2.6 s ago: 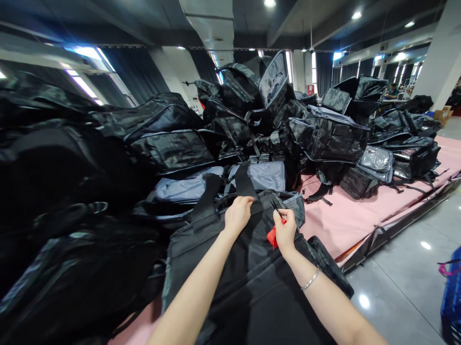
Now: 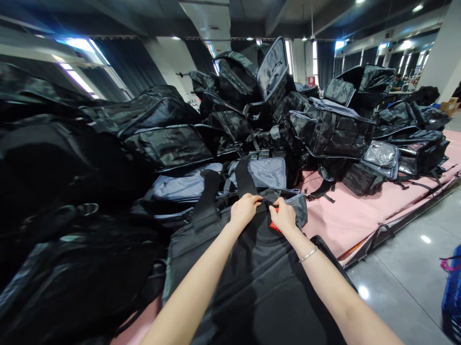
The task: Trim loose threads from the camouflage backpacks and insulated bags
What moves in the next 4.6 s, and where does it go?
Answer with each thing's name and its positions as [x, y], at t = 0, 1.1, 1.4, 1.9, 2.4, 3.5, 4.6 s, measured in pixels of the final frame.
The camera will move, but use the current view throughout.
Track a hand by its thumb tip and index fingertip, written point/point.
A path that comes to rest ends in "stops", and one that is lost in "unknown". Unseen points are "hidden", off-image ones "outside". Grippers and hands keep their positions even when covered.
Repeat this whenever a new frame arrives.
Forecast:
camouflage backpack: [252, 283] [253, 281] [254, 280] [254, 280] [253, 280] [258, 289] [276, 296]
red-handled thread snips: [275, 214] [275, 215] [275, 214] [281, 211] [280, 212] [276, 215] [326, 252]
left hand: [259, 202]/[261, 200] [260, 203]/[258, 203] [261, 203]/[258, 203] [259, 196]/[260, 194] [263, 200]/[259, 200] [220, 209]/[217, 210] outside
right hand: [272, 207]/[274, 205] [270, 209]/[272, 207] [270, 209]/[272, 207] [278, 201]/[280, 202] [277, 203]/[279, 202] [270, 208]/[272, 208] [317, 237]/[317, 227]

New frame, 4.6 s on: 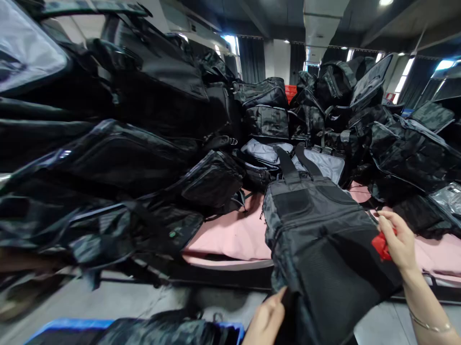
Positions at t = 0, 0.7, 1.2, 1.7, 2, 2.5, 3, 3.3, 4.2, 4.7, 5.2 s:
camouflage backpack: [328, 244] [362, 260] [375, 275] [356, 229] [352, 224] [350, 224] [354, 222] [355, 222] [348, 222] [352, 223] [354, 225]
red-handled thread snips: [382, 236] outside [445, 326] [415, 271] [399, 242] [402, 241] [405, 244] [407, 245] [357, 219] stops
left hand: [280, 303]/[286, 290] [286, 262]/[288, 260] [294, 229]/[294, 237] [290, 194]/[294, 204] [294, 192]/[288, 204] [304, 190]/[299, 188] [337, 202]/[332, 209] [337, 204]/[334, 209] [328, 206]/[324, 201] [330, 206]/[327, 202] [332, 207]/[330, 203]
right hand: [380, 220]/[377, 217] outside unknown

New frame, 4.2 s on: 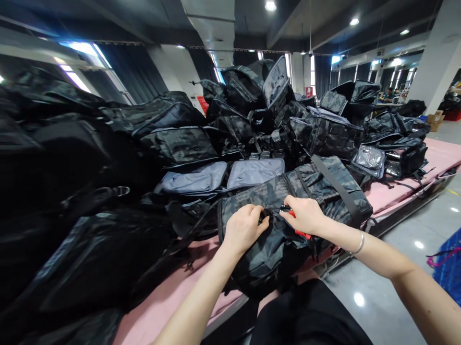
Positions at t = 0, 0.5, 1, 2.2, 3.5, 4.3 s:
left hand: [265, 216]/[261, 212] [265, 217]/[262, 213] [265, 217]/[263, 214] [266, 218]/[265, 215] [265, 215]/[270, 216] [270, 217]/[269, 220]
right hand: [282, 212]/[287, 206] [281, 216]/[287, 211] [283, 216]/[289, 212] [284, 216]/[288, 212] [286, 208]/[289, 205] [285, 222]/[291, 216]

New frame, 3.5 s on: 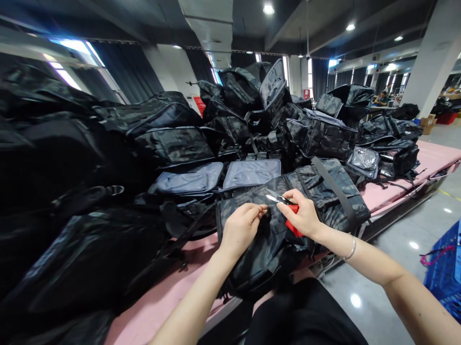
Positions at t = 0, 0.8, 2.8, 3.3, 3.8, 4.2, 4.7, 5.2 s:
camouflage backpack: [287, 222] [289, 219] [300, 273] [295, 272] [297, 278] [305, 275] [298, 273] [300, 270]
red-handled thread snips: [290, 208] [289, 218] [359, 227] hidden hidden hidden [266, 215] [263, 228]
left hand: [260, 213]/[265, 214] [264, 214]/[264, 217] [218, 258]/[218, 273] [244, 228]/[248, 220] [232, 222]/[235, 225] [231, 230]/[232, 231] [232, 237]/[234, 235] [238, 238]/[237, 234]
right hand: [280, 206]/[284, 202] [279, 220]/[285, 214] [349, 205]/[347, 202] [333, 220]/[331, 211] [341, 224]/[337, 213] [352, 218]/[348, 213] [265, 218]/[262, 216] [255, 231]/[253, 227]

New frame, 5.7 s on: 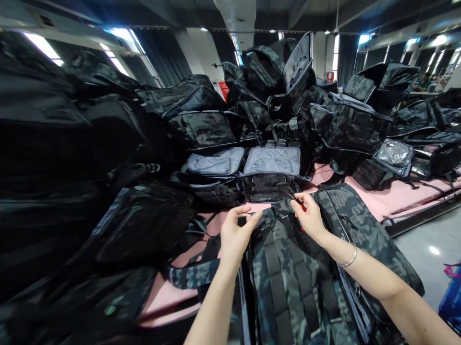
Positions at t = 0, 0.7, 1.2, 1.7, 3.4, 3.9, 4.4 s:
camouflage backpack: [323, 268] [318, 268] [317, 268] [316, 267] [314, 256] [310, 253] [306, 230]
red-handled thread snips: [300, 203] [289, 215] [287, 215] [291, 208] hidden [344, 312] [346, 269]
left hand: [259, 213]/[252, 211] [272, 212]/[272, 216] [273, 213]/[273, 216] [275, 213]/[274, 216] [284, 305]/[287, 295] [291, 340]/outside [284, 296]/[280, 301]
right hand: [292, 203]/[292, 201] [283, 214]/[285, 211] [283, 215]/[286, 211] [285, 207]/[287, 207] unknown

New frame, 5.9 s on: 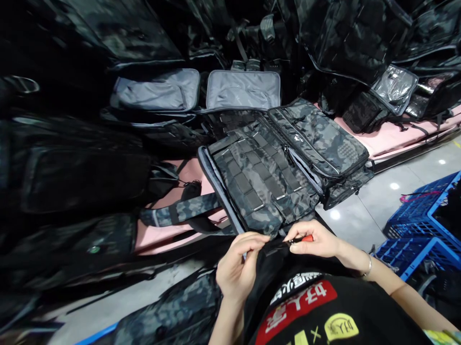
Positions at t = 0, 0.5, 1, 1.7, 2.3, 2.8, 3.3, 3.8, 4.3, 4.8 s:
red-handled thread snips: [301, 240] [300, 237] [314, 222] [308, 226] [314, 219] [308, 226] stops
left hand: [257, 247]/[261, 249] [266, 247]/[272, 248] [266, 240]/[271, 249] [287, 223]/[286, 227] [287, 224]/[285, 228] [287, 225]/[286, 227] stops
right hand: [290, 253]/[287, 246] [286, 247]/[286, 239] [302, 222]/[303, 224] [302, 229]/[301, 223] [304, 219]/[303, 215] [303, 229]/[301, 224] stops

